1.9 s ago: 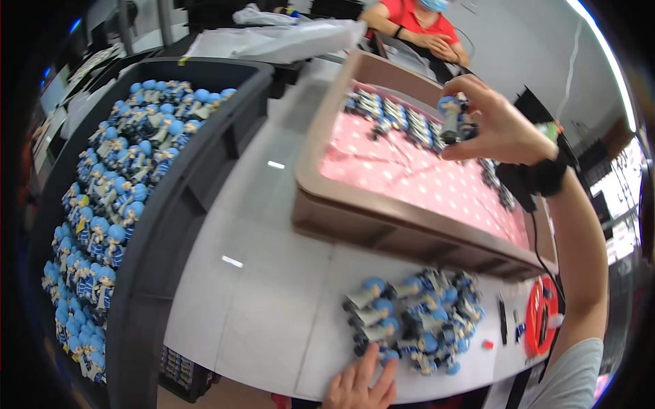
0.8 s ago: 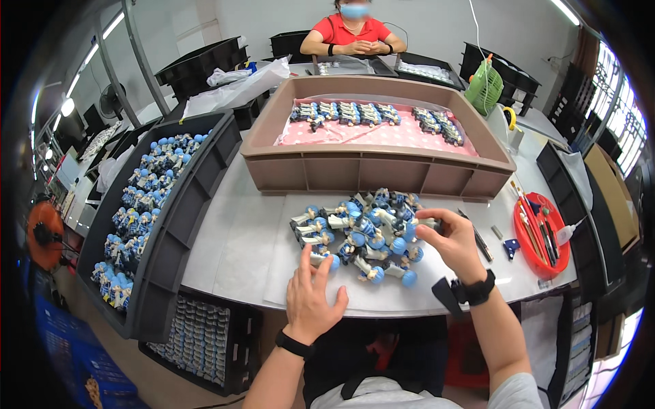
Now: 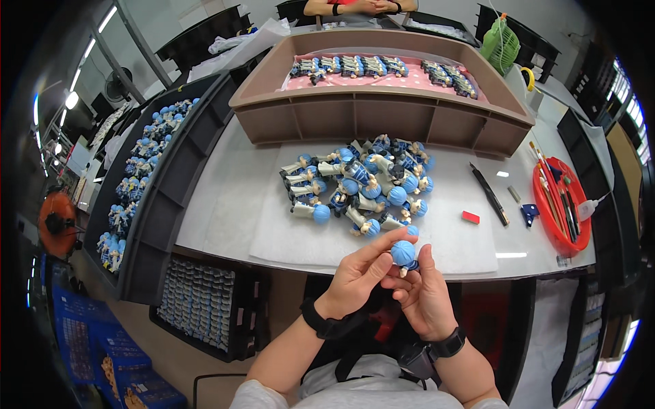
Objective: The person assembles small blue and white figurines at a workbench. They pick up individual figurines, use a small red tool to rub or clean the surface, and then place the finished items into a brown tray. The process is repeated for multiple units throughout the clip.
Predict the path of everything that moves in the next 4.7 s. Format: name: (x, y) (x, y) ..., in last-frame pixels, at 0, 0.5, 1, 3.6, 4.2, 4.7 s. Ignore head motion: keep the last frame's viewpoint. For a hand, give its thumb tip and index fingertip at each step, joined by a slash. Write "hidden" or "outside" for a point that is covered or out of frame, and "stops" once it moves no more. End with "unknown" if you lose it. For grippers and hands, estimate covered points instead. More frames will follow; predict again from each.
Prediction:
blue and white figurine: (405, 259) (380, 243) (366, 236) (383, 248) (384, 246) (389, 256)
left hand: (390, 259)/(402, 229) (364, 227)/(375, 215) (342, 225)/(352, 213) (365, 233)/(377, 222) (370, 234)/(377, 221) (382, 257)/(378, 233)
right hand: (432, 246)/(395, 255) (401, 237)/(387, 238) (383, 240)/(375, 239) (397, 254)/(390, 243) (399, 251)/(391, 244) (443, 245)/(439, 223)

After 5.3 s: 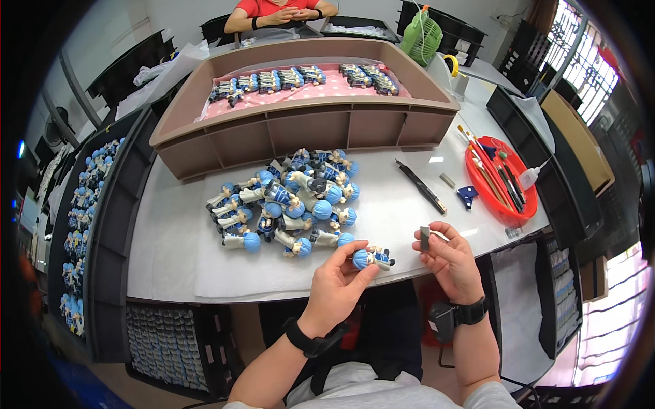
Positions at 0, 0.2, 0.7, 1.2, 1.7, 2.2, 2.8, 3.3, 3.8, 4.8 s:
blue and white figurine: (372, 259) (373, 257) (372, 259) (372, 259) (370, 256) (373, 260) (375, 264) (370, 264) (358, 267) (362, 277)
small red and gray rubbing block: (425, 238) (424, 239) (402, 258) (393, 257) (387, 252) (394, 257) (393, 222) stops
left hand: (376, 270)/(369, 243) (374, 269)/(367, 244) (374, 272)/(366, 245) (372, 271)/(366, 247) (373, 268)/(367, 245) (374, 270)/(368, 247) (376, 274)/(375, 248) (358, 259)/(361, 234) (343, 262)/(348, 247) (341, 270)/(346, 253)
right hand: (433, 238)/(430, 226) (432, 238)/(428, 224) (403, 260)/(405, 247) (393, 255)/(398, 243) (386, 255)/(394, 247) (396, 256)/(403, 249) (404, 240)/(402, 223) (392, 257)/(378, 249) (371, 281)/(384, 252) (370, 302)/(385, 279)

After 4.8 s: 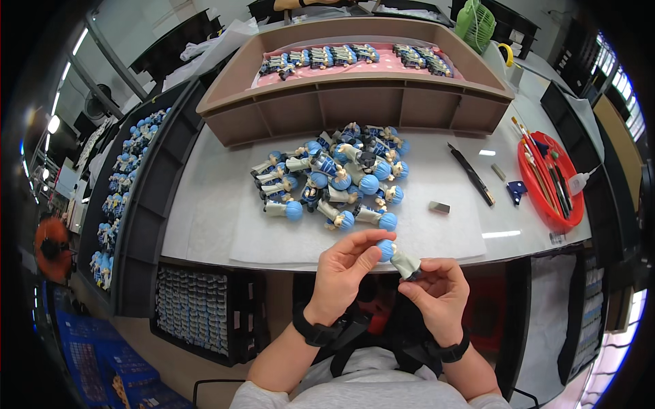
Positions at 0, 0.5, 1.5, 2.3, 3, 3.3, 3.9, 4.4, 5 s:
blue and white figurine: (399, 260) (398, 262) (549, 272) hidden hidden hidden hidden hidden hidden
blue and white figurine: (377, 218) (377, 218) (377, 218) (377, 218) (377, 218) (377, 218) (381, 219) (376, 248) (383, 257)
left hand: (379, 250)/(387, 233) (379, 254)/(388, 240) (401, 245)/(407, 235) (407, 252)/(412, 244) (405, 255)/(415, 246) (408, 259)/(419, 252) (364, 253)/(370, 239) (364, 239)/(366, 215) (363, 238)/(377, 226)
right hand: (403, 287)/(422, 265) (391, 293)/(416, 262) (542, 281)/(545, 276) (511, 276)/(512, 274) (536, 276)/(536, 265) (541, 261)/(544, 255) (388, 240)/(393, 219) (416, 254)/(411, 237) (408, 269)/(392, 258)

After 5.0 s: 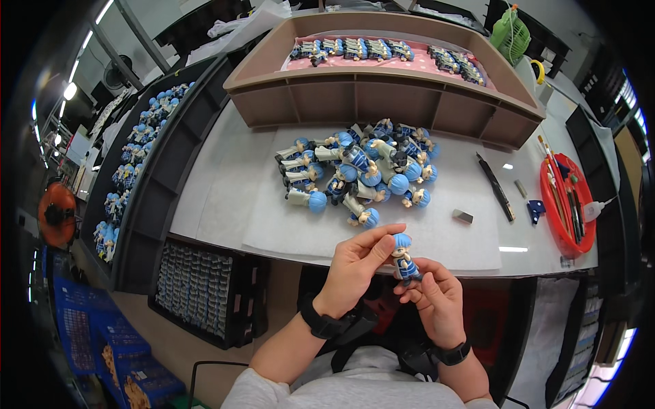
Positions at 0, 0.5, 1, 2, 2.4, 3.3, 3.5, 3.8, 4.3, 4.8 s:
blue and white figurine: (404, 260) (406, 261) (413, 261) (433, 275) (569, 294) hidden hidden hidden hidden hidden
blue and white figurine: (360, 212) (360, 212) (360, 212) (360, 212) (360, 212) (360, 212) (360, 212) (360, 212) (361, 221) (385, 228)
left hand: (387, 238)/(401, 227) (387, 239)/(401, 229) (390, 254)/(398, 233) (412, 285)/(418, 266) (402, 258)/(409, 249) (409, 263)/(414, 251) (410, 263)/(419, 254) (409, 266)/(420, 256) (361, 238)/(374, 213) (367, 214)/(375, 201)
right hand: (427, 275)/(411, 261) (427, 280)/(417, 263) (409, 290)/(436, 257) (441, 291)/(441, 268) (560, 300)/(562, 294) (521, 296)/(520, 294) (529, 295)/(528, 294) (550, 288)/(549, 286) (414, 268)/(417, 250) (389, 259)/(395, 222)

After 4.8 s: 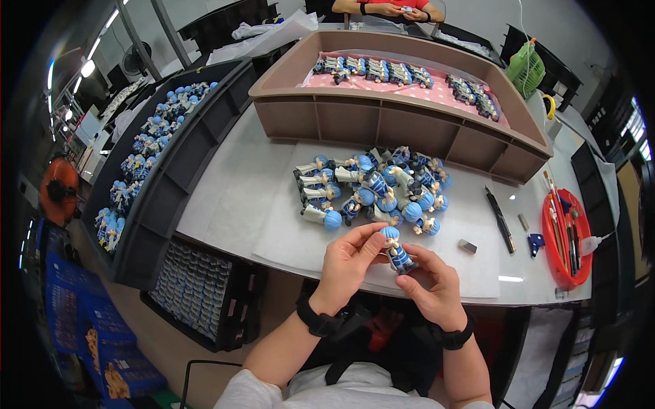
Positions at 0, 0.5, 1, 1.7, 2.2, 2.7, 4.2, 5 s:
blue and white figurine: (396, 252) (396, 254) (399, 252) (394, 257) (402, 269) (402, 267) stops
small red and gray rubbing block: (467, 246) (467, 246) (467, 246) (467, 246) (471, 263) (472, 271) (429, 268) (421, 263)
left hand: (381, 237)/(388, 225) (379, 240)/(387, 227) (386, 250)/(386, 226) (392, 272)/(391, 241) (401, 280)/(400, 256) (404, 277)/(401, 255) (405, 273)/(403, 254) (406, 272)/(402, 254)
right hand: (396, 281)/(405, 247) (420, 265)/(410, 246) (407, 276)/(427, 233) (417, 267)/(423, 241) (466, 270)/(476, 251) (468, 276)/(473, 265) (421, 268)/(434, 237) (425, 263)/(438, 231)

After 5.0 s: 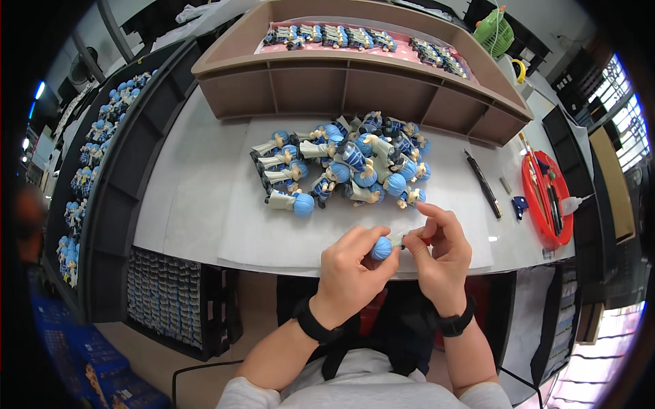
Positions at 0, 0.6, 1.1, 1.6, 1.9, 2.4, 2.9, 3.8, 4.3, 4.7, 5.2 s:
small red and gray rubbing block: (411, 240) (415, 237) (412, 238) (418, 239) (416, 239) (421, 238) (419, 228) (420, 230) (418, 226) (418, 232) (415, 228)
right hand: (415, 239)/(427, 204) (418, 239)/(425, 205) (414, 239)/(425, 209) (418, 241)/(427, 215) (419, 240)/(424, 214) (420, 239)/(429, 210) (419, 234)/(433, 204) (421, 232)/(448, 195) (419, 229)/(440, 193) (419, 232)/(437, 199) (419, 231)/(435, 200)

